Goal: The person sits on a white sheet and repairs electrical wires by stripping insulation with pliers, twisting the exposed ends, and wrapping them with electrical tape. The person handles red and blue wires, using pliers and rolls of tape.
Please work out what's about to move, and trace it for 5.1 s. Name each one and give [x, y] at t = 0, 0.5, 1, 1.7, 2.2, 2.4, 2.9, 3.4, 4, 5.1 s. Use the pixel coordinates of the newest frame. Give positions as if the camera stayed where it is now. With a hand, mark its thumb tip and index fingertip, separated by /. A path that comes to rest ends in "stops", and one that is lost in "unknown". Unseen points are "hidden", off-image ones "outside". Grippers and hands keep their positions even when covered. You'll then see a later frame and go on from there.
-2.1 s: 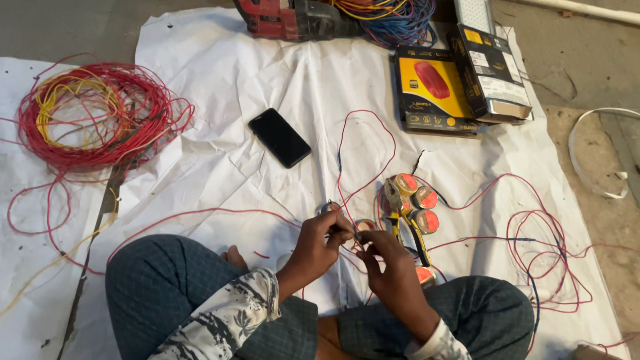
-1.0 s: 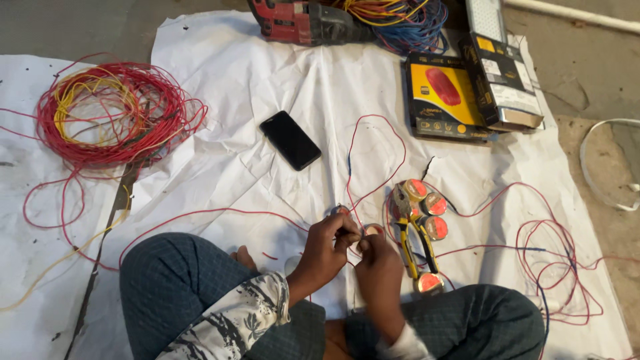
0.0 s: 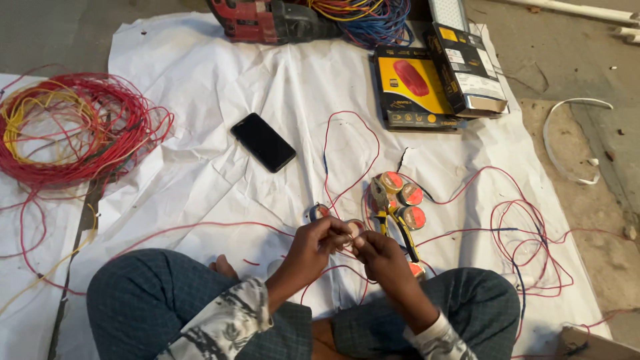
long plain red wire: [205, 223] [211, 218] [205, 226] [206, 222] [207, 225] [207, 234] [215, 234] [213, 202] [208, 230] [210, 198]
left hand: [343, 236]/[349, 233] [351, 263]/[350, 251] [341, 250]/[341, 259] [350, 258]/[345, 253] [344, 250]/[338, 248] [347, 253]/[341, 253] [347, 255]/[352, 264] [355, 262]/[350, 247] [349, 259]/[355, 264] [349, 271]/[358, 260]
right hand: [358, 240]/[358, 253] [353, 248]/[359, 254] [360, 257]/[351, 254] [360, 252]/[360, 262] [357, 263]/[353, 253] [351, 262]/[351, 258] [360, 266]/[360, 265] [363, 255]/[362, 270] [367, 272]/[365, 266] [374, 256]/[376, 267]

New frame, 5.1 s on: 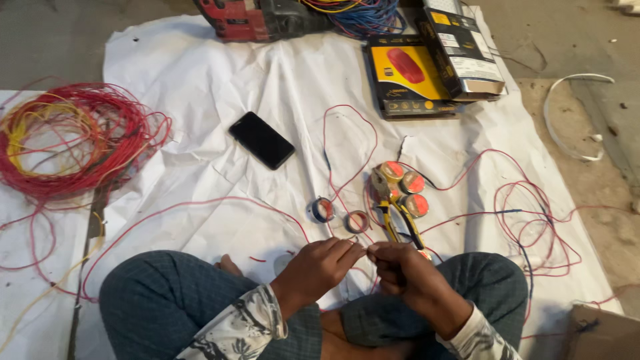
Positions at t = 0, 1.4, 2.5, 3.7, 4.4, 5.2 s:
blue electrical tape roll: [323, 209] [319, 210] [333, 220] [350, 235] [357, 228] [332, 217]
long plain red wire: [205, 201] [190, 194] [204, 213] [207, 216] [212, 211] [214, 208]
red wire with blue taped splices: [347, 106] [347, 105] [365, 104] [367, 102] [369, 102] [371, 107]
left hand: [349, 263]/[357, 252] [284, 205]/[289, 210] [331, 227]/[331, 227] [352, 252]/[344, 243] [314, 259]/[333, 204] [326, 226]/[320, 219]
right hand: [373, 247]/[376, 258] [323, 216]/[322, 207] [406, 208]/[406, 206] [378, 214]/[369, 218] [366, 237]/[360, 226] [332, 232]/[329, 226]

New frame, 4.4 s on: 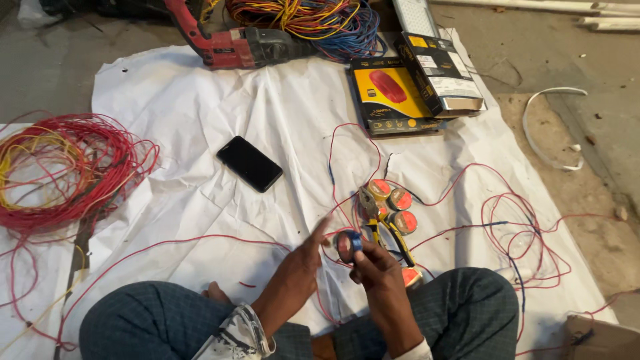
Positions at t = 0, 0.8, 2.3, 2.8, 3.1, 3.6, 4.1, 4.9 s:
blue electrical tape roll: [348, 246] [323, 236] [329, 246] [330, 276] [328, 284] [343, 257] [335, 284] [336, 284]
long plain red wire: [205, 236] [207, 233] [206, 236] [204, 234] [204, 239] [208, 242] [207, 245] [204, 251]
left hand: [308, 279]/[324, 223] [318, 245]/[312, 238] [325, 258]/[320, 254] [321, 259]/[321, 257] [322, 261]/[323, 260] [321, 280]/[331, 263] [325, 261]/[326, 261] [326, 261]/[327, 266]
right hand: [358, 255]/[352, 244] [325, 251]/[322, 245] [337, 257]/[332, 232] [336, 273]/[336, 252] [336, 281]/[330, 262] [348, 264]/[347, 273] [353, 294]/[341, 259] [354, 289]/[340, 260]

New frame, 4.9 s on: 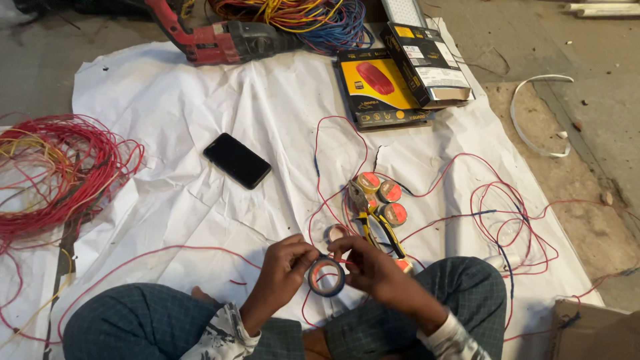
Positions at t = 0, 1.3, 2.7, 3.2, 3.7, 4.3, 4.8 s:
blue electrical tape roll: [326, 277] [350, 239] [314, 252] [311, 243] [321, 277] [332, 266] [300, 239]
long plain red wire: [190, 247] [188, 238] [181, 252] [179, 262] [178, 260] [172, 259] [183, 264]
left hand: [316, 254]/[317, 259] [324, 263]/[322, 264] [313, 254]/[314, 244] [309, 242]/[301, 221] [312, 276]/[334, 259] [329, 262]/[328, 252] [303, 235]/[311, 239]
right hand: [344, 281]/[330, 252] [352, 246]/[352, 251] [338, 256]/[336, 261] [326, 262]/[317, 256] [339, 261]/[340, 265] [332, 267]/[325, 264] [332, 259]/[328, 257]

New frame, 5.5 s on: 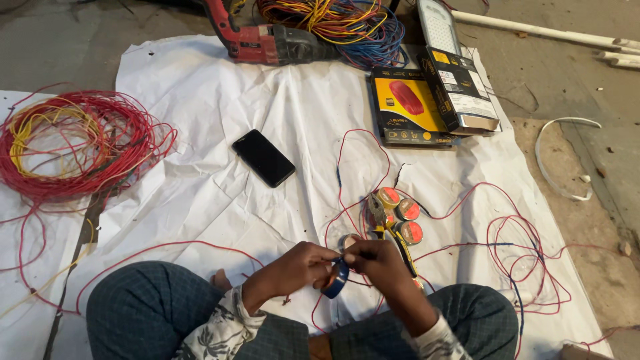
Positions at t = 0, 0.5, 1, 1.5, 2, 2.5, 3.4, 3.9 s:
blue electrical tape roll: [335, 279] [321, 232] [344, 252] [329, 256] [324, 233] [340, 259] [334, 256] [316, 227]
long plain red wire: [195, 241] [195, 223] [198, 237] [197, 233] [198, 235] [192, 240] [190, 251] [197, 249]
left hand: [335, 274]/[338, 278] [317, 226]/[321, 246] [331, 270]/[333, 249] [334, 250]/[333, 244] [320, 240]/[318, 214] [328, 267]/[343, 236] [329, 253]/[328, 229] [314, 227]/[313, 240]
right hand: [343, 259]/[345, 262] [348, 257]/[346, 253] [356, 246]/[353, 241] [345, 256]/[344, 260] [349, 247]/[342, 235] [355, 243]/[354, 236] [341, 242]/[345, 239] [337, 247]/[340, 249]

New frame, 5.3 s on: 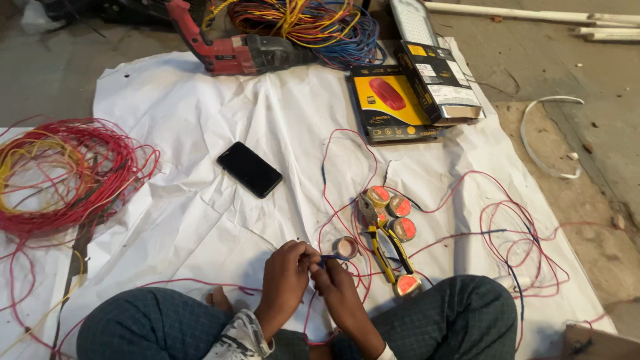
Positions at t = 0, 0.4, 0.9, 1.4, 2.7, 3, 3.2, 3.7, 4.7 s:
long plain red wire: [195, 280] [196, 260] [194, 259] [196, 256] [207, 247] [193, 224] [194, 238] [289, 194] [197, 247]
red wire with blue taped splices: [351, 130] [348, 129] [344, 129] [347, 128] [359, 135] [345, 123] [353, 124] [352, 129] [373, 145]
left hand: [313, 257]/[313, 257] [321, 262]/[321, 262] [317, 253]/[317, 261] [312, 255]/[310, 253] [312, 249]/[309, 257] [310, 247]/[304, 252] [314, 235]/[308, 243] [200, 217]/[195, 224] [335, 251]/[334, 245]
right hand: [316, 267]/[316, 274] [328, 264]/[322, 276] [324, 258]/[312, 273] [322, 270]/[318, 288] [350, 288]/[352, 268] [356, 261]/[358, 237] [327, 255]/[332, 251] [546, 174]/[548, 165] [387, 243]/[390, 238]

